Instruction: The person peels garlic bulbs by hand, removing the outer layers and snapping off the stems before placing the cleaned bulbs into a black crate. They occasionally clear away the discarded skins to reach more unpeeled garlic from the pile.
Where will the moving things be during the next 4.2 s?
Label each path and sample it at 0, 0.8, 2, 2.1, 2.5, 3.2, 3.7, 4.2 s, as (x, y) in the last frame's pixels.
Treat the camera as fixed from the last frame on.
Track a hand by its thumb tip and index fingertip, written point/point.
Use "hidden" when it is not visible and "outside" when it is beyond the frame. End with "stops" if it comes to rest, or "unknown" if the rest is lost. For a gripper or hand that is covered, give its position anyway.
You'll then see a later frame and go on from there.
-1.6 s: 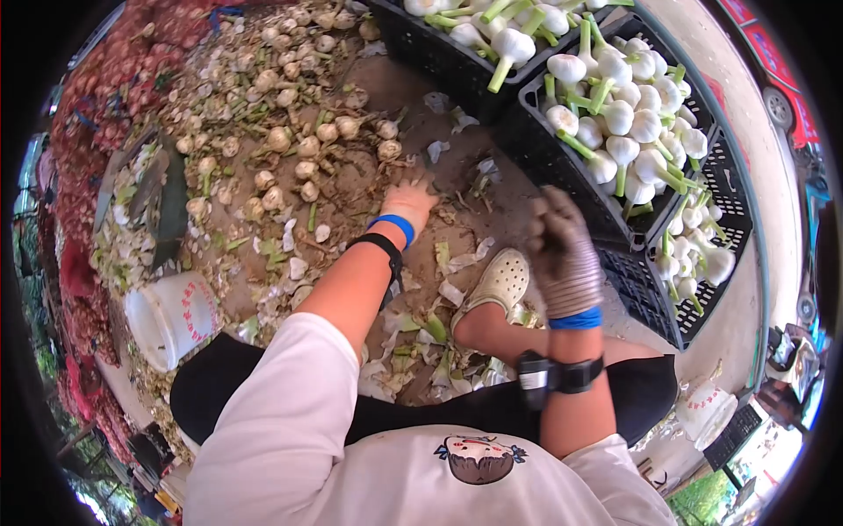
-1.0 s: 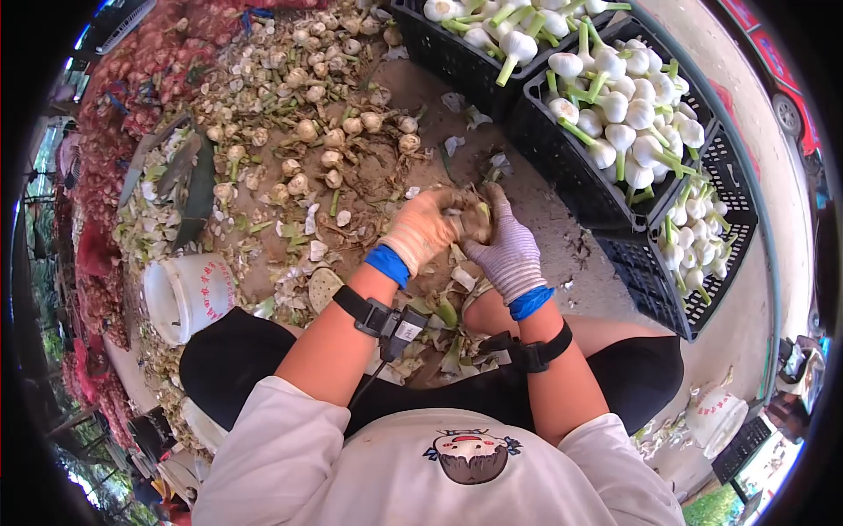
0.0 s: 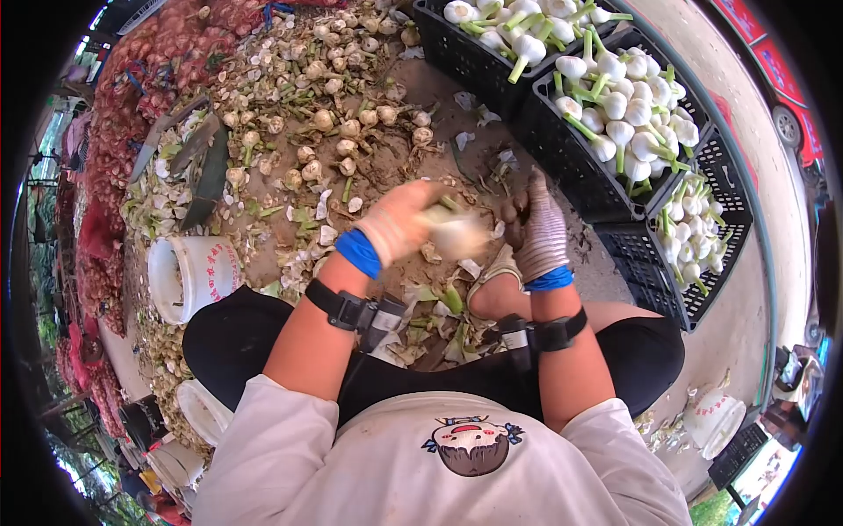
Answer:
small garlic bulb: (458, 235) (470, 201) (472, 219) (472, 215) (475, 213) (506, 188) hidden hidden
garlic bulb with green stem: (421, 135) (421, 135) (421, 135) (421, 135) (421, 135) (421, 135) (425, 132) (490, 186)
left hand: (452, 218)/(455, 202) (448, 199)/(439, 160) (455, 214)/(456, 203) (455, 213)/(456, 200) (461, 214)/(458, 202) (456, 260)/(468, 251) (421, 143)/(419, 124) (488, 163)/(479, 157)
right hand: (525, 176)/(501, 186) (467, 217)/(474, 186) (480, 211)/(467, 202) (479, 208)/(468, 199) (475, 215)/(470, 200) (540, 173)/(522, 165) (534, 149)/(512, 153) (476, 195)/(500, 166)

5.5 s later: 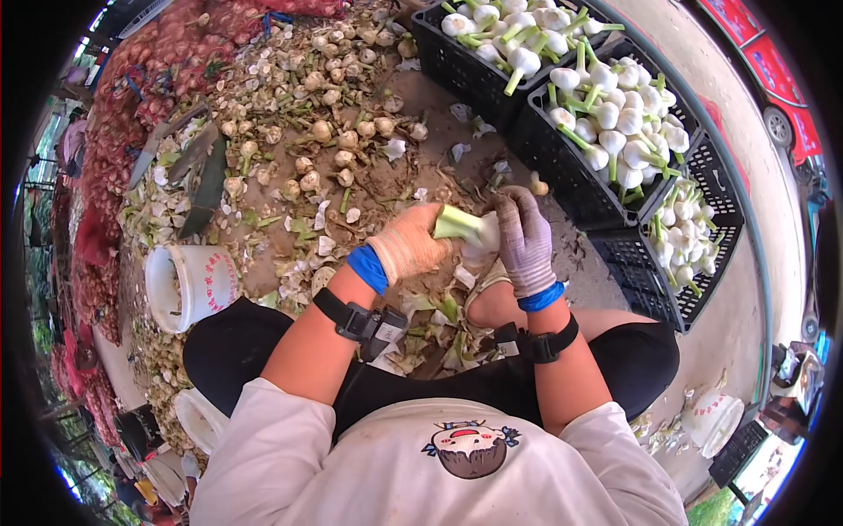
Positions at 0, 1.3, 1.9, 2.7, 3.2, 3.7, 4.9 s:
garlic bulb with green stem: (482, 233) (445, 221) (468, 214) (453, 194) (449, 186) (660, 150) hidden
garlic bulb with green stem: (344, 158) (344, 158) (344, 158) (344, 158) (344, 158) (344, 158) (484, 215)
left hand: (458, 240)/(456, 220) (414, 197)/(413, 189) (457, 242)/(471, 210) (442, 205)/(440, 176) (444, 197)/(440, 171) (375, 179)/(374, 162) (456, 214)/(450, 207)
right hand: (504, 199)/(499, 191) (478, 216)/(470, 208) (461, 234)/(456, 201) (472, 221)/(479, 204) (476, 216)/(481, 201) (638, 173)/(627, 163) (484, 219)/(473, 201)

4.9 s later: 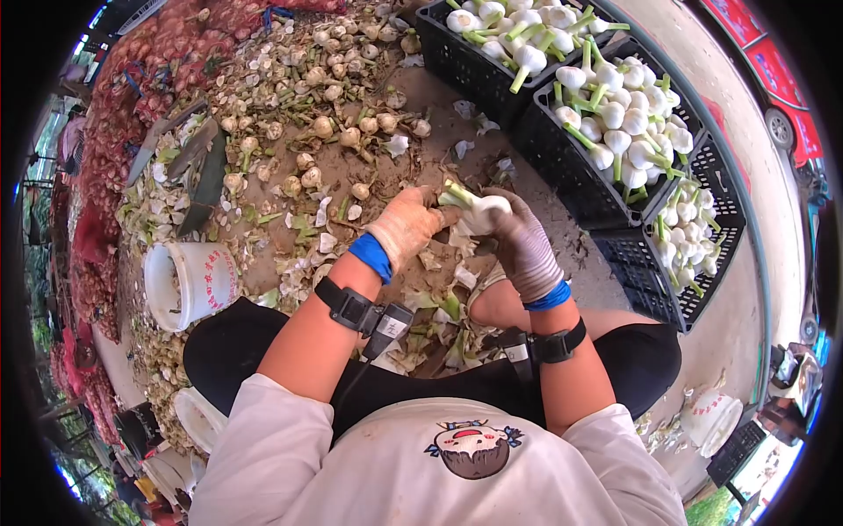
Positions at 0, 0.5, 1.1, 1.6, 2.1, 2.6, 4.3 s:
garlic bulb with green stem: (489, 213) (502, 224) (595, 188) hidden hidden hidden hidden
garlic bulb with green stem: (360, 191) (360, 191) (360, 191) (436, 176) (475, 209) (494, 227) hidden
large garlic bulb: (311, 178) (311, 178) (311, 178) (311, 178) (311, 178) (311, 178) (478, 197)
left hand: (463, 213)/(457, 206) (439, 208)/(437, 189) (444, 223)/(435, 210) (448, 194)/(450, 186) (463, 202)/(460, 193) (449, 219)/(444, 204) (463, 205)/(465, 190)
right hand: (492, 218)/(480, 200) (532, 186)/(495, 206) (620, 185)/(602, 168) (461, 208)/(477, 174) (465, 228)/(475, 189) (518, 190)/(493, 197) (458, 204)/(479, 169)

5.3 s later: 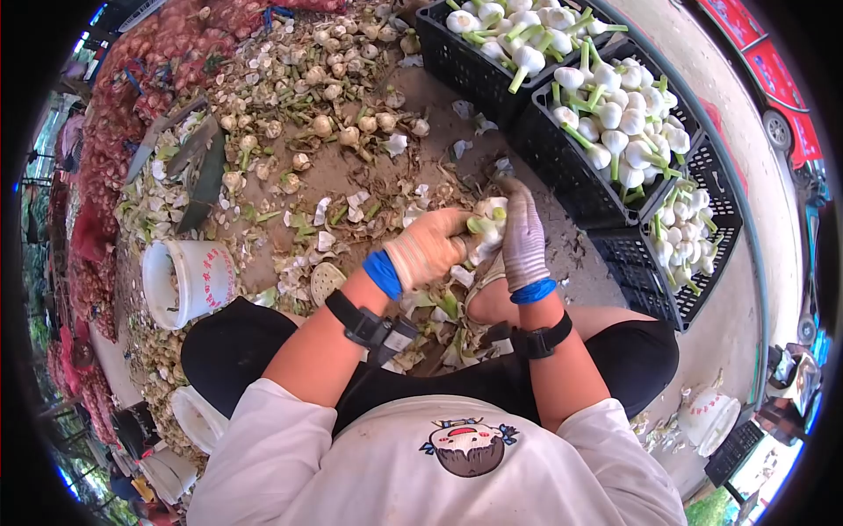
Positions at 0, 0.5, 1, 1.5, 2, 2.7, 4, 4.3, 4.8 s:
large garlic bulb: (490, 220) (475, 219) (526, 48) hidden hidden hidden hidden hidden hidden
garlic bulb with green stem: hidden hidden hidden hidden hidden (486, 213) (540, 228) (688, 203) hidden
garlic bulb with long stem: hidden hidden hidden hidden hidden hidden (423, 213) (423, 213) (493, 212)
unpeeled garlic bulb: hidden hidden hidden hidden (392, 138) (431, 133) stops
unpeeled garlic bulb: hidden hidden hidden hidden (421, 158) (449, 156) stops
left hand: (481, 240)/(483, 227) (423, 202)/(428, 193) (390, 218)/(387, 208) (290, 153)/(272, 152) (377, 159)/(378, 159) (480, 206)/(475, 200) (513, 217)/(508, 204) (463, 245)/(458, 219) (477, 214)/(475, 196)
right hand: (515, 193)/(499, 186) (498, 190)/(473, 205) (493, 88)/(488, 66) (383, 101)/(392, 89) (406, 126)/(410, 131) (487, 235)/(486, 189) (558, 210)/(536, 206) (656, 201)/(635, 181) (487, 231)/(502, 192)

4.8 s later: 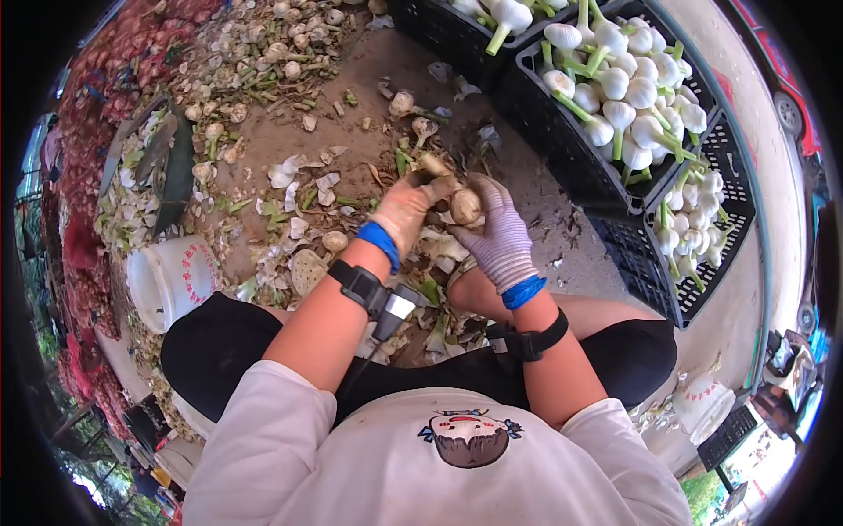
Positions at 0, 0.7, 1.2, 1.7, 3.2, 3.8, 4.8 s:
garlic bulb with long stem: (464, 205) (477, 229) (496, 212) (515, 246) hidden hidden hidden
garlic bulb with green stem: hidden hidden hidden hidden (465, 208) (476, 222) (484, 215)
left hand: (448, 204)/(447, 180) (453, 204)/(451, 181) (455, 202)/(453, 192) (435, 209)/(443, 187) (455, 198)/(443, 191) (444, 203)/(444, 198) (448, 245)/(449, 224)
right hand: (458, 227)/(476, 181) (464, 249)/(473, 195) (507, 215)/(487, 184) (552, 190)/(509, 198) (448, 228)/(478, 178) (499, 218)/(479, 188) (494, 205)/(485, 196)

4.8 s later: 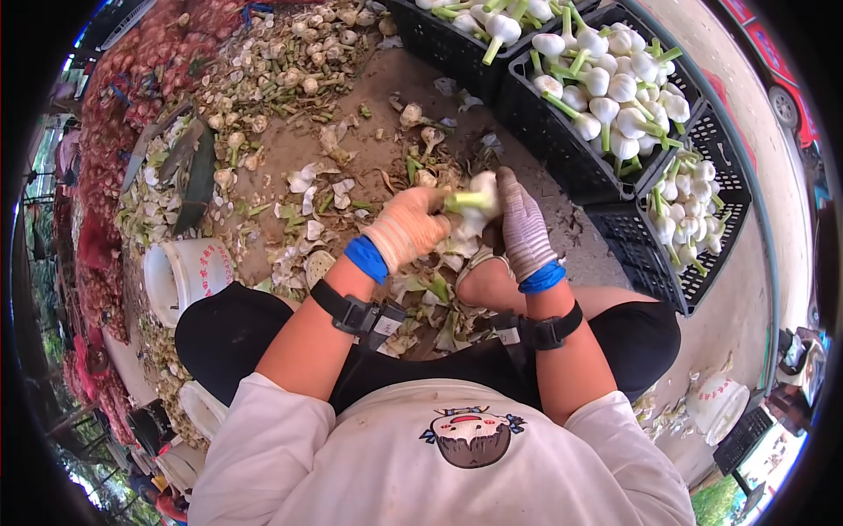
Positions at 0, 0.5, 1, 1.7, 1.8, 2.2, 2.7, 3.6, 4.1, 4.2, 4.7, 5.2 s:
garlic bulb with green stem: (483, 195) (476, 201) (524, 166) hidden hidden hidden hidden hidden hidden hidden hidden hidden
round garlic bulb: hidden hidden hidden (464, 185) (474, 181) (464, 200) (457, 201) (493, 202) (500, 208) (490, 216) hidden hidden
garlic bulb with green stem: hidden hidden hidden hidden hidden hidden hidden hidden hidden hidden (408, 223) (471, 190)
left hand: (452, 221)/(453, 206) (425, 172)/(439, 169) (433, 255)/(443, 232) (452, 214)/(464, 194) (465, 213)/(464, 187) (450, 186)/(446, 179) (445, 205)/(438, 187) (449, 218)/(457, 198) (464, 228)/(471, 209) (471, 223)/(469, 203) (403, 234)/(407, 207) (459, 181)/(457, 157)
right hand: (490, 182)/(484, 180) (506, 174)/(475, 191) (561, 160)/(531, 152) (465, 191)/(486, 161) (460, 196)/(484, 157) (457, 216)/(469, 176) (455, 213)/(462, 177) (517, 163)/(495, 168) (516, 178)/(497, 186) (510, 185)/(491, 193) (581, 133)/(544, 116) (458, 192)/(474, 176)

